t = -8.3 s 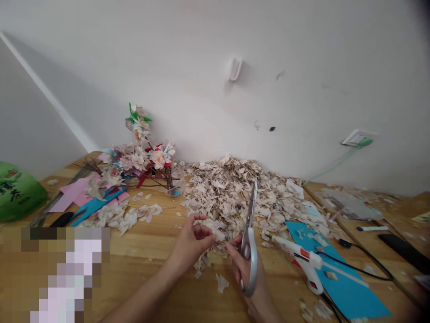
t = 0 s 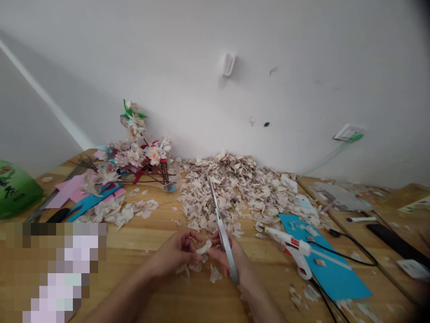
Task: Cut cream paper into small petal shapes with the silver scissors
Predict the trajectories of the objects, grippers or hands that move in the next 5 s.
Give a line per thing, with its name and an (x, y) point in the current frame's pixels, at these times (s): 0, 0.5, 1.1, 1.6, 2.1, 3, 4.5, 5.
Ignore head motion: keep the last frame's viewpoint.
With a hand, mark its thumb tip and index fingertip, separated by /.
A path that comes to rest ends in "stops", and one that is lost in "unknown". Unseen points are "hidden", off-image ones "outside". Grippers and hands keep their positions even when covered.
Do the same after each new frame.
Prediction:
silver scissors: (220, 225) (220, 225) (218, 227) (218, 228) (215, 229) (214, 230) (230, 219) (236, 220)
small cream paper piece: (204, 247) (203, 257) (206, 255) (206, 247) (206, 254) (204, 254) hidden hidden
left hand: (204, 259)/(201, 244) (205, 250)/(207, 248) (208, 260)/(201, 243) (207, 252)/(204, 236) (207, 253)/(200, 235) (206, 251)/(196, 231) (190, 232)/(193, 218) (199, 243)/(200, 222)
right hand: (207, 249)/(214, 239) (207, 247)/(214, 240) (208, 246)/(214, 241) (207, 249)/(214, 240) (207, 254)/(213, 242) (205, 255)/(212, 243) (230, 232)/(230, 228) (229, 230)/(230, 227)

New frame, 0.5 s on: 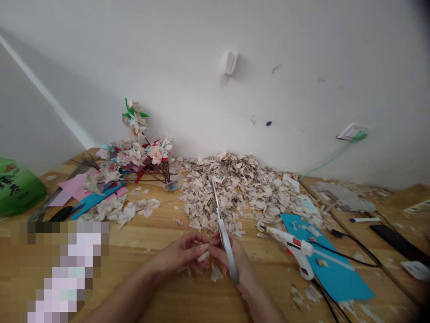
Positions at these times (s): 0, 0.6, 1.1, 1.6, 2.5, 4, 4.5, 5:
silver scissors: (221, 224) (219, 226) (219, 227) (216, 228) (215, 229) (231, 218) (237, 219) (233, 218)
small cream paper piece: (204, 256) (207, 254) (206, 246) (207, 253) (205, 252) hidden hidden hidden
left hand: (206, 249)/(208, 246) (209, 258)/(201, 241) (208, 251)/(205, 235) (208, 251)/(201, 234) (207, 250)/(197, 230) (191, 231)/(194, 217) (200, 241)/(201, 221) (201, 217)/(199, 203)
right hand: (208, 246)/(215, 239) (209, 244)/(215, 240) (208, 248)/(215, 239) (208, 252)/(214, 241) (206, 254)/(213, 242) (231, 231)/(231, 227) (230, 229)/(231, 226) (228, 229)/(229, 228)

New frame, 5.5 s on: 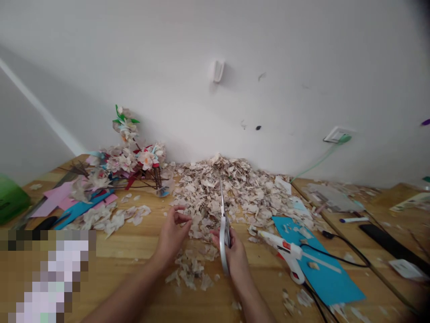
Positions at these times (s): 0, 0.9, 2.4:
silver scissors: (224, 222) (230, 221) (216, 230)
left hand: (192, 219)/(185, 209) (189, 229)/(184, 221) (195, 242)/(191, 227)
right hand: (212, 235)/(216, 230) (214, 233)/(220, 230) (205, 244)/(210, 238)

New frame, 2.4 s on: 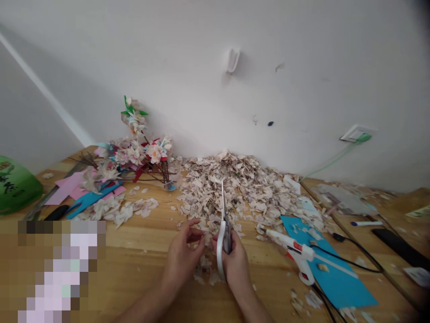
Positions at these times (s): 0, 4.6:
silver scissors: (224, 226) (215, 239)
small cream paper piece: (208, 240) (195, 199)
left hand: (203, 238)/(200, 223) (194, 195)/(182, 193)
right hand: (213, 240)/(218, 234) (211, 259)/(205, 259)

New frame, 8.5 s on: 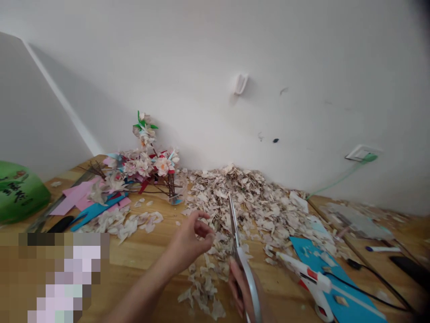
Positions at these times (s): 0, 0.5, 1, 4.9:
silver scissors: (239, 251) (233, 250) hidden (223, 263)
small cream paper piece: hidden hidden (227, 258) (213, 222)
left hand: (213, 237)/(209, 219) (218, 254)/(216, 225) (221, 259)/(225, 232) (212, 225)/(199, 219)
right hand: (229, 260)/(226, 269) (219, 264)/(227, 261) unknown

